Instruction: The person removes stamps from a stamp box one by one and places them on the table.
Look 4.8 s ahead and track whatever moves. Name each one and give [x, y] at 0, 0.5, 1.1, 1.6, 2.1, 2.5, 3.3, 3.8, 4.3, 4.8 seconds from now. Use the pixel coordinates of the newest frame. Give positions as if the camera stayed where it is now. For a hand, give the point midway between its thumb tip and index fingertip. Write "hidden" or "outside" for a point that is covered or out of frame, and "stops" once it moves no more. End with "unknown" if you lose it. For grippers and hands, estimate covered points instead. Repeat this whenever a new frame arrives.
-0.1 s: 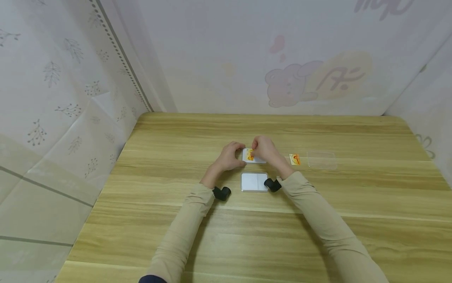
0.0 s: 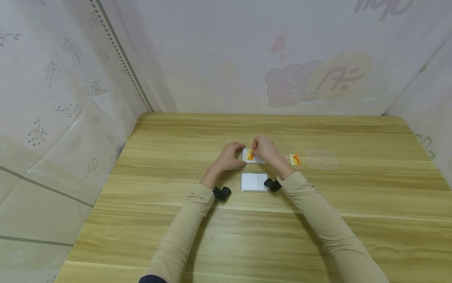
yellow and orange stamp: [250, 155] [250, 154] [253, 154] [256, 154] [260, 155] [265, 155] [273, 157] [278, 159] stops
right hand: [248, 152] [249, 151] [249, 148] [253, 148] [257, 149] [261, 150] [270, 151] [275, 153] [277, 153] [279, 151]

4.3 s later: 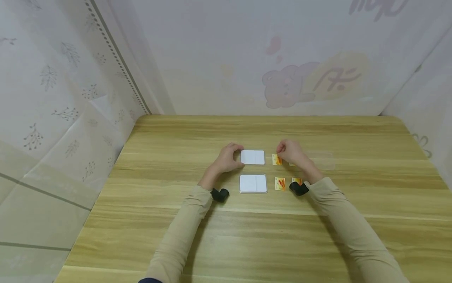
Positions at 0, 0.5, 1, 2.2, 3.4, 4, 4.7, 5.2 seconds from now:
left hand: [238, 157] [238, 157] [243, 152] [269, 152] [302, 157] [307, 159] stops
right hand: [274, 154] [276, 152] [282, 150] [307, 153] [325, 159] [325, 161] stops

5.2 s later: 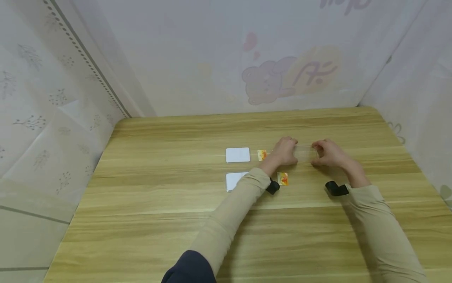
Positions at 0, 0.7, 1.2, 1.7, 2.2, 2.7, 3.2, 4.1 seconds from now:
clear plastic box lid: [304, 154] [299, 151] [290, 148] [280, 146] [271, 146] [258, 146] [245, 148] [237, 155]
left hand: [292, 150] [286, 147] [278, 145] [269, 145] [258, 145] [245, 145] [233, 147] [224, 154]
right hand: [308, 155] [304, 151] [296, 149] [287, 148] [276, 147] [264, 147] [252, 149] [241, 155]

